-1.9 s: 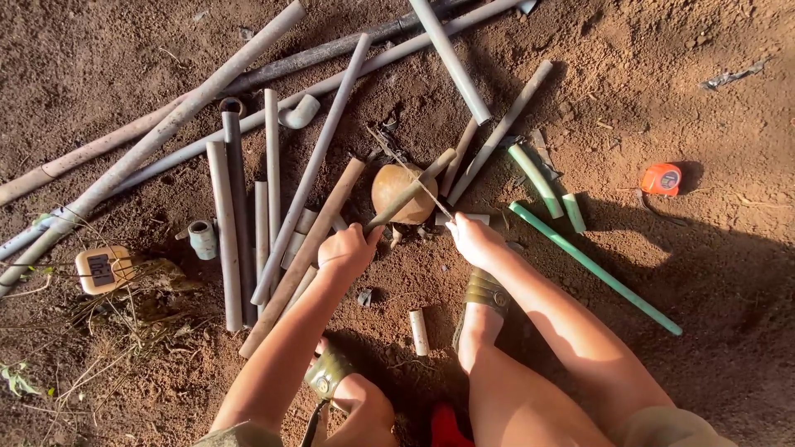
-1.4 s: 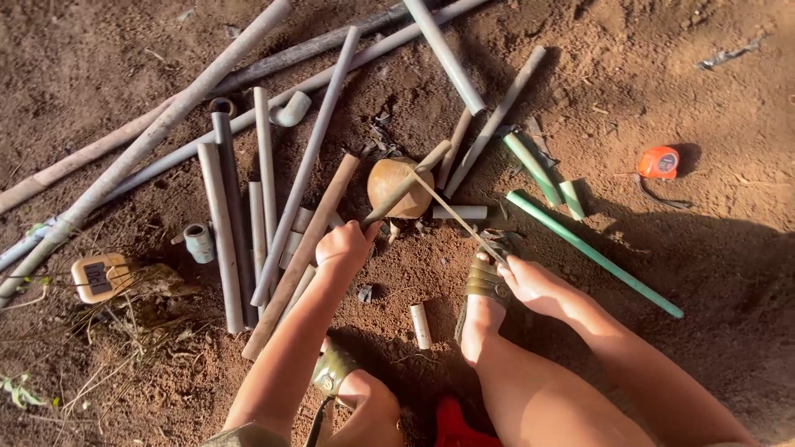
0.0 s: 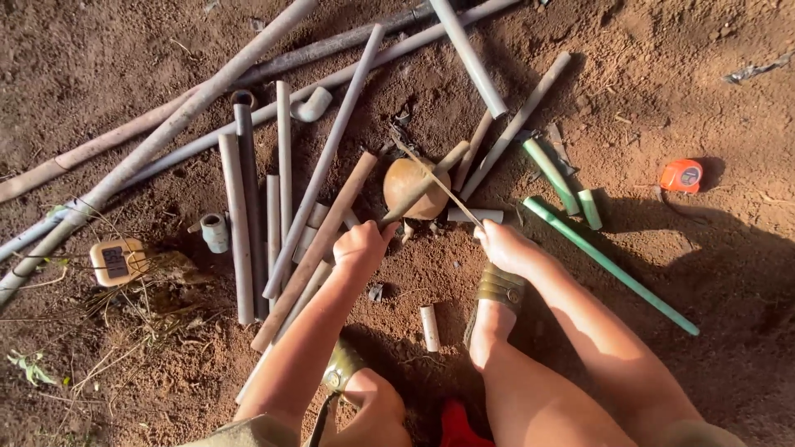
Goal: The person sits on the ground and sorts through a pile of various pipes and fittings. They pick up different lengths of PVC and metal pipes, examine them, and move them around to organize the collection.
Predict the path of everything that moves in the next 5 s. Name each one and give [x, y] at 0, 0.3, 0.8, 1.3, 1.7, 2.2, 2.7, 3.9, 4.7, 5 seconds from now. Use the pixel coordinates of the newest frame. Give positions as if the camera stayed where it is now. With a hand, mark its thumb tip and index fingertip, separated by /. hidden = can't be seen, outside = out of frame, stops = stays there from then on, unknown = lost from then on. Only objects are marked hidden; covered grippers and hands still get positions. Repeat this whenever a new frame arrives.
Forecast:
long metal saw blade: [441, 185] [474, 214] [460, 204] [452, 199] [453, 201] [466, 214] [472, 222] [445, 193] [455, 205] [461, 217]
right hand: [485, 254]/[484, 252] [518, 266]/[518, 272] [505, 261]/[504, 265] [494, 259]/[498, 265] [494, 262]/[498, 266] [504, 269]/[510, 273] [515, 280]/[521, 282] [485, 252]/[490, 255] [490, 266]/[499, 272] [488, 277]/[502, 274]

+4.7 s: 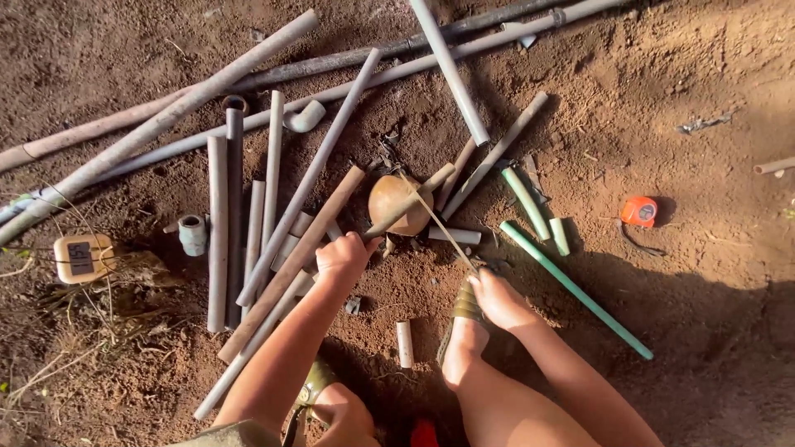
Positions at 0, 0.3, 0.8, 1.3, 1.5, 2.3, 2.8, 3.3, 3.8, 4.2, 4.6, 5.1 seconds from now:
long metal saw blade: [439, 223] [444, 234] [443, 232] [442, 222] [451, 231] [442, 228] [440, 224] [437, 221] [439, 222] [430, 211] [450, 235] [456, 242]
right hand: [469, 284]/[476, 290] [467, 293]/[479, 292] [469, 292]/[478, 298] [478, 283]/[483, 295] [488, 281]/[490, 296] [467, 280]/[479, 300] [474, 281]/[475, 292] [471, 280]/[474, 291] [472, 280]/[475, 293] [463, 271]/[470, 281] [482, 290]/[487, 303] [498, 292]/[496, 304]

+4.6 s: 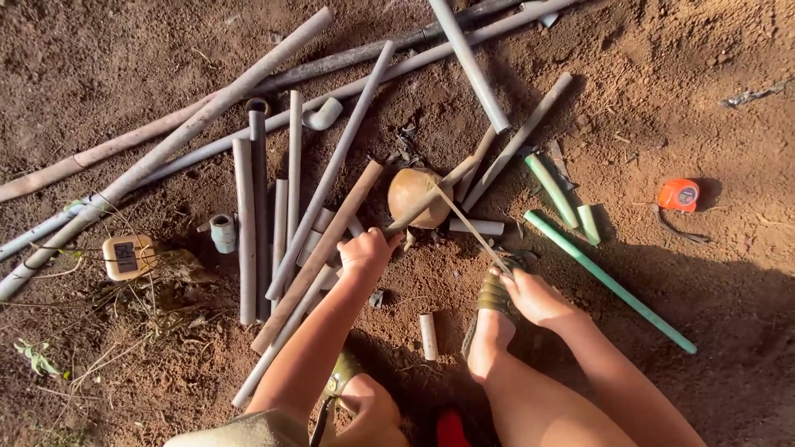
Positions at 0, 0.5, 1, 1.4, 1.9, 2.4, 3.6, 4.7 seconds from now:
long metal saw blade: [471, 227] [477, 234] [474, 230] [473, 232] [492, 240] [488, 204] [465, 227] [478, 227]
left hand: [402, 239]/[377, 246] [401, 238]/[377, 245] [403, 240]/[380, 248] [401, 238]/[377, 247] [403, 237]/[379, 250] [386, 239]/[369, 229] [396, 243]/[377, 249] [397, 234]/[376, 250]
right hand: [504, 283]/[511, 296] [522, 285]/[521, 297] [510, 280]/[514, 295] [505, 286]/[510, 294] [533, 289]/[537, 298] [521, 273]/[529, 258] [495, 265]/[504, 263] [518, 273]/[526, 270]

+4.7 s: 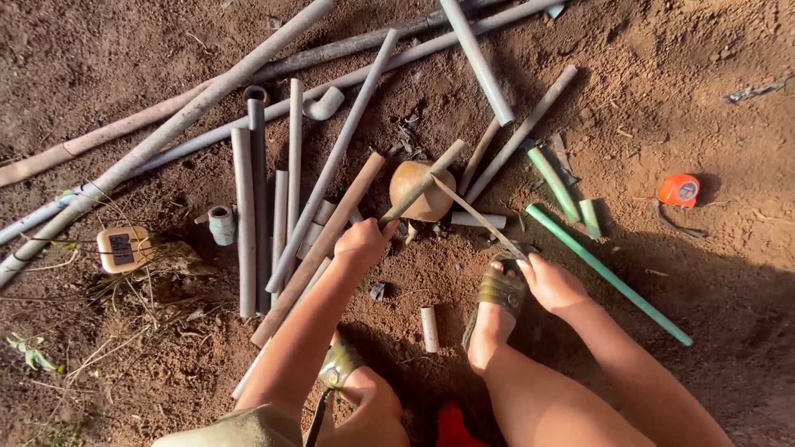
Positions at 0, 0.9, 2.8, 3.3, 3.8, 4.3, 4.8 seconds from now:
long metal saw blade: [479, 217] [480, 199] [497, 231] stops
short olive-brown pipe: [416, 191] [315, 177] [372, 216] stops
long gray and tan jointed pipe: [476, 61] [476, 61] outside outside outside outside outside
thick light gray pipe: [245, 222] [245, 222] [254, 223] [256, 211] [258, 197] [296, 185] [350, 200]
left hand: [400, 224]/[378, 240] [288, 258]/[287, 243] [255, 288]/[241, 282] unknown
right hand: [521, 263]/[528, 260] [527, 244]/[540, 249] [438, 119]/[462, 102] [382, 78]/[379, 89] [416, 127]/[421, 130] [507, 179]/[510, 176] [572, 196]/[572, 194]

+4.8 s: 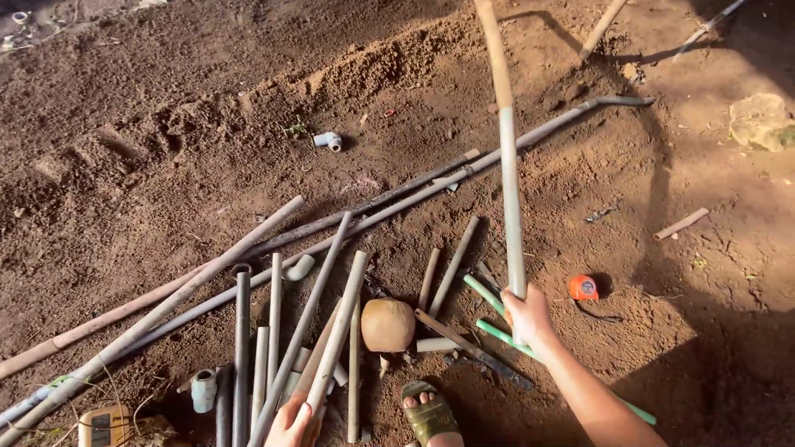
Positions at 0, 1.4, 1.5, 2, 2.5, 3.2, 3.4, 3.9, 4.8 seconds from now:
long gray and tan jointed pipe: [506, 109] [512, 141] [511, 142] [493, 159] [473, 199] [460, 240] [459, 241] [460, 240] [485, 197]
thick light gray pipe: [335, 338] [377, 357] [376, 356] [370, 368] [269, 361] [237, 367] [234, 361] [231, 359] [251, 347]
long thin lavender-gray pipe: [302, 327] [302, 327] [302, 327] [302, 327] [302, 327] [302, 327] [302, 327] [302, 327] [314, 293]
left hand: [310, 401]/[326, 397] [342, 442]/[332, 421] [344, 445]/[334, 433] outside [282, 431]/[267, 424] [245, 440]/[230, 423] [241, 436]/[226, 428] [224, 422]/[226, 414] [290, 400]/[275, 393]
right hand: [501, 295]/[502, 294] [444, 248]/[429, 234] [438, 250]/[423, 239] [424, 275]/[416, 267] [438, 297]/[440, 299] [444, 304]/[441, 306] [444, 305]/[442, 307] [445, 306]/[444, 309] [451, 307]/[451, 305]

